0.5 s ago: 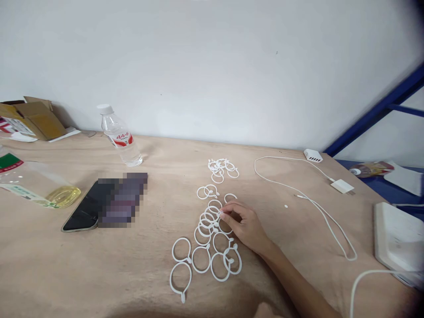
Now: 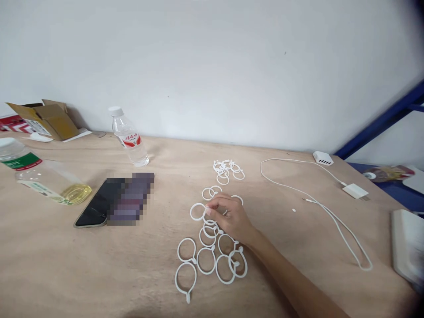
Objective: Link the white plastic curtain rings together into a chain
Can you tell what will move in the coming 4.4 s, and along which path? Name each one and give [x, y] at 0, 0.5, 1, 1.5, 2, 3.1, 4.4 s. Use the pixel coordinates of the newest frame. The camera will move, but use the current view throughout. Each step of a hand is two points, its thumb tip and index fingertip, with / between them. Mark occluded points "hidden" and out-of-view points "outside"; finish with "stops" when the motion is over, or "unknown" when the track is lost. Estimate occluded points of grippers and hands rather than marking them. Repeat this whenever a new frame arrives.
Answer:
white plastic curtain ring: [198, 212] [219, 211] [223, 215] [221, 212] [223, 218] [238, 215] [231, 216]
right hand: [208, 208]/[208, 212] [228, 208]/[227, 209] [231, 212]/[228, 211] [229, 210]/[225, 213] [229, 212]/[224, 217] [243, 208]/[235, 202] [237, 210]/[232, 208]

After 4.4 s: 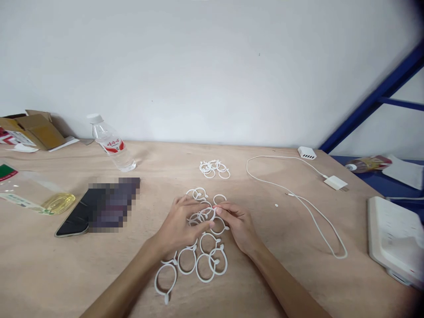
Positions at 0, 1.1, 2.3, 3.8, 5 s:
white plastic curtain ring: [207, 215] [217, 226] stops
white plastic curtain ring: hidden [219, 203] [215, 207] [211, 200] [215, 207]
left hand: [213, 220]/[213, 208] [214, 211]/[217, 211] [216, 214]/[206, 212] [211, 196]/[209, 191] [213, 199]/[214, 198]
right hand: [216, 208]/[211, 207] [229, 196]/[221, 192] [223, 201]/[219, 201] [212, 207]/[210, 204] [226, 200]/[218, 197]

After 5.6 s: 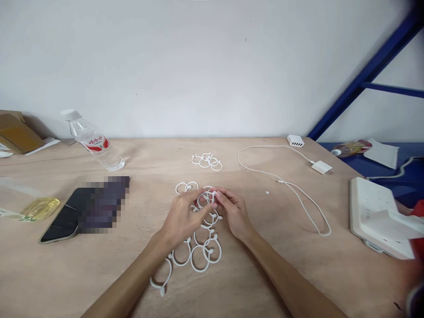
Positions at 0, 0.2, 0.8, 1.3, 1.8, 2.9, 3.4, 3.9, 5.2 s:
white plastic curtain ring: hidden hidden [205, 163] [204, 166] [206, 194] [208, 209] [206, 211] [207, 215] hidden
white plastic curtain ring: [192, 186] [192, 186] [192, 186] [192, 186] [192, 186] [192, 186] [192, 186] [192, 186] [209, 203]
left hand: [215, 203]/[212, 195] [213, 204]/[212, 196] [200, 187]/[202, 182] [199, 168]/[201, 170] [205, 193]/[205, 188] [216, 208]/[209, 205] [187, 190]/[190, 189] [176, 193]/[179, 189] [219, 203]/[216, 197]
right hand: [217, 192]/[210, 191] [215, 193]/[210, 194] [222, 189]/[216, 188] [224, 188]/[223, 182] [215, 193]/[211, 190] [215, 198]/[209, 198] [211, 199]/[207, 202] [214, 195]/[209, 191] [217, 193]/[212, 195]

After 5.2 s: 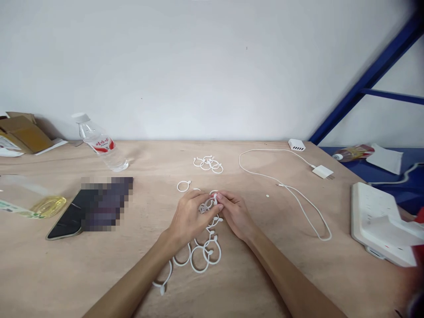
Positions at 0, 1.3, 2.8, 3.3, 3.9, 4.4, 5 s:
white plastic curtain ring: [206, 165] [207, 181] [212, 201] [213, 197] [207, 206] [211, 216] hidden
white plastic curtain ring: [214, 164] [213, 172] [212, 172] [212, 172] [211, 171] [207, 180] [214, 188]
white plastic curtain ring: [217, 168] [221, 176] stops
left hand: [218, 205]/[216, 199] [203, 187]/[205, 187] [222, 205]/[221, 200] [220, 198]/[222, 195] [219, 173]/[217, 169] [198, 176]/[201, 176] [216, 196]/[212, 183]
right hand: [216, 195]/[212, 197] [226, 187]/[221, 183] [220, 191]/[213, 192] [221, 189]/[216, 188] [213, 198]/[209, 199] [217, 193]/[216, 185] [216, 193]/[212, 194]

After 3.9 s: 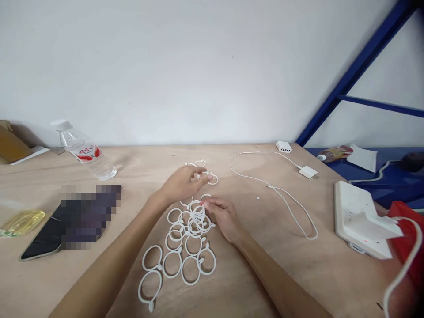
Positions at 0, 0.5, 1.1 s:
white plastic curtain ring: [199, 212] [203, 222] hidden
white plastic curtain ring: [202, 177] [199, 185] [205, 193]
left hand: [210, 178]/[208, 173] [190, 181]/[194, 181] [207, 201]/[203, 188]
right hand: [204, 203]/[200, 205] [209, 198]/[207, 190] [208, 199]/[204, 200]

